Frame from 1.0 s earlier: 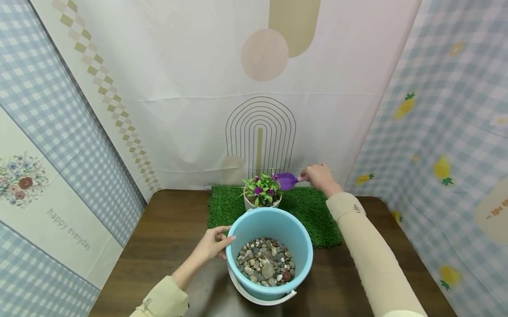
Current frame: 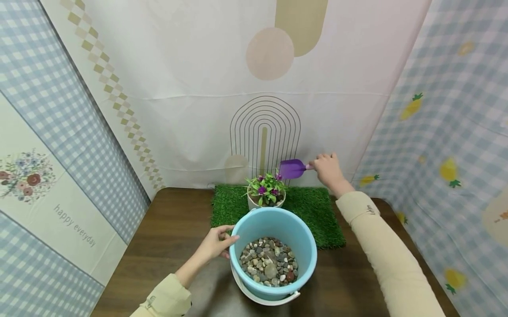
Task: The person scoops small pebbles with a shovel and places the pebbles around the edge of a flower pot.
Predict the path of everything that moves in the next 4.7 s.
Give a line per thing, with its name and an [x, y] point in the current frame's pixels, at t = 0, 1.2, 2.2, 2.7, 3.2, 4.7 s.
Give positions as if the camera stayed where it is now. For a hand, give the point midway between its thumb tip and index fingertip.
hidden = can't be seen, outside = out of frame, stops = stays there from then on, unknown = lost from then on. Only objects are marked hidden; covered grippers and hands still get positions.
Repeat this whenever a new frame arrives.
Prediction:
purple shovel with pink handle: [296, 168] [276, 235] [263, 259] [266, 248] [269, 240] [304, 194]
right hand: [312, 167] [293, 225] [276, 247] [286, 237] [290, 231] [327, 192]

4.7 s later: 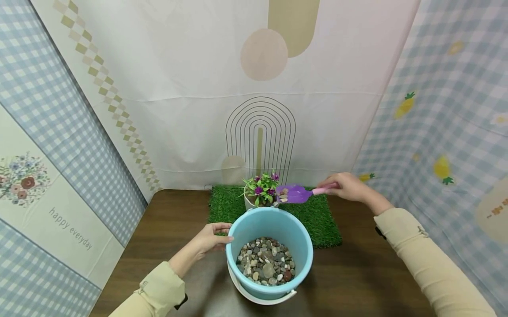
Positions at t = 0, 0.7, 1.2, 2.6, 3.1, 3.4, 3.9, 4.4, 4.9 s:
purple shovel with pink handle: [300, 194] [311, 181] [299, 178] [302, 187] [280, 237] [275, 247] [261, 254] [262, 248] [271, 232]
right hand: [323, 191] [331, 181] [314, 179] [324, 182] [297, 228] [290, 236] [276, 246] [282, 236] [294, 224]

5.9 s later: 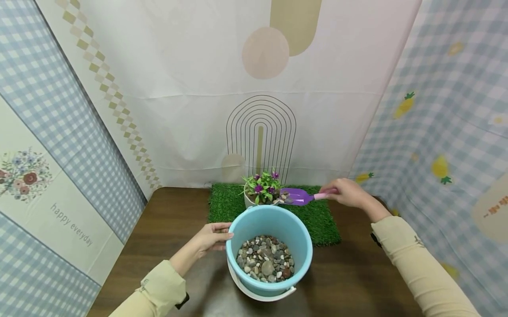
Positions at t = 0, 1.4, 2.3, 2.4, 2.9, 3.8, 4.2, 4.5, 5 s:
purple shovel with pink handle: [302, 197] [281, 201] [285, 196] [290, 195] [287, 212] [264, 260] [262, 257] [263, 248] [275, 228]
right hand: [323, 195] [290, 200] [299, 195] [304, 193] [305, 207] [276, 248] [277, 242] [282, 234] [294, 220]

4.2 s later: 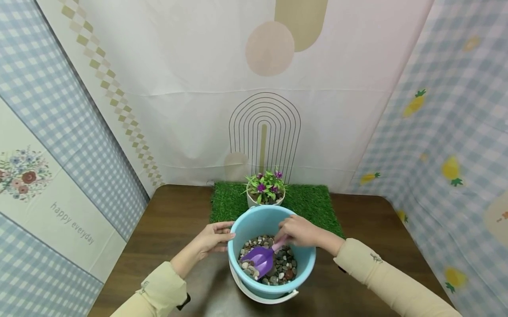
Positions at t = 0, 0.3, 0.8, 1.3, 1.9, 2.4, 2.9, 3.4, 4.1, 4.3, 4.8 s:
purple shovel with pink handle: [264, 258] [266, 249] [277, 229] [285, 219] [289, 211] [308, 199] [301, 204] [288, 202] [276, 200] [270, 200] [270, 199]
right hand: [279, 243] [284, 235] [298, 221] [306, 211] [312, 206] [330, 198] [321, 202] [301, 202] [287, 198] [283, 195] [284, 195]

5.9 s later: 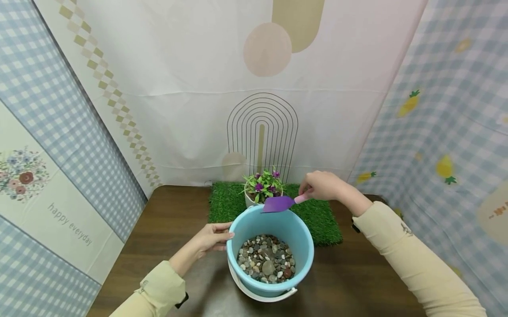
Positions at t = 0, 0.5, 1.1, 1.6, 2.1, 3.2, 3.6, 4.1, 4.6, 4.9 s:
purple shovel with pink handle: [283, 203] [276, 232] [262, 255] [259, 253] [263, 239] [287, 206] [297, 200] [296, 201] [286, 204] [278, 203]
right hand: [300, 200] [292, 225] [279, 247] [276, 245] [286, 231] [312, 204] [319, 201] [317, 202] [305, 205] [297, 203]

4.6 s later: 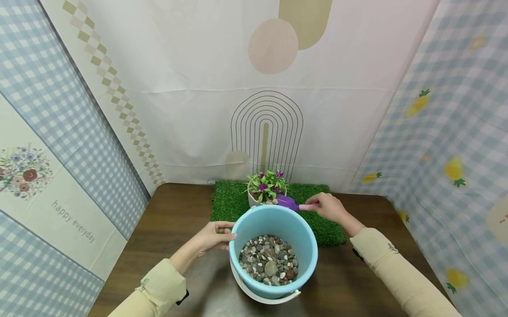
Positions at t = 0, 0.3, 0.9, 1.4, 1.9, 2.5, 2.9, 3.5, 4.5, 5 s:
purple shovel with pink handle: [290, 204] [282, 203] [273, 199] [269, 199] [267, 198] [285, 195] [284, 209] [274, 242] [262, 256] [266, 242]
right hand: [309, 206] [301, 204] [286, 200] [283, 198] [280, 194] [301, 196] [305, 209] [291, 236] [278, 243] [287, 229]

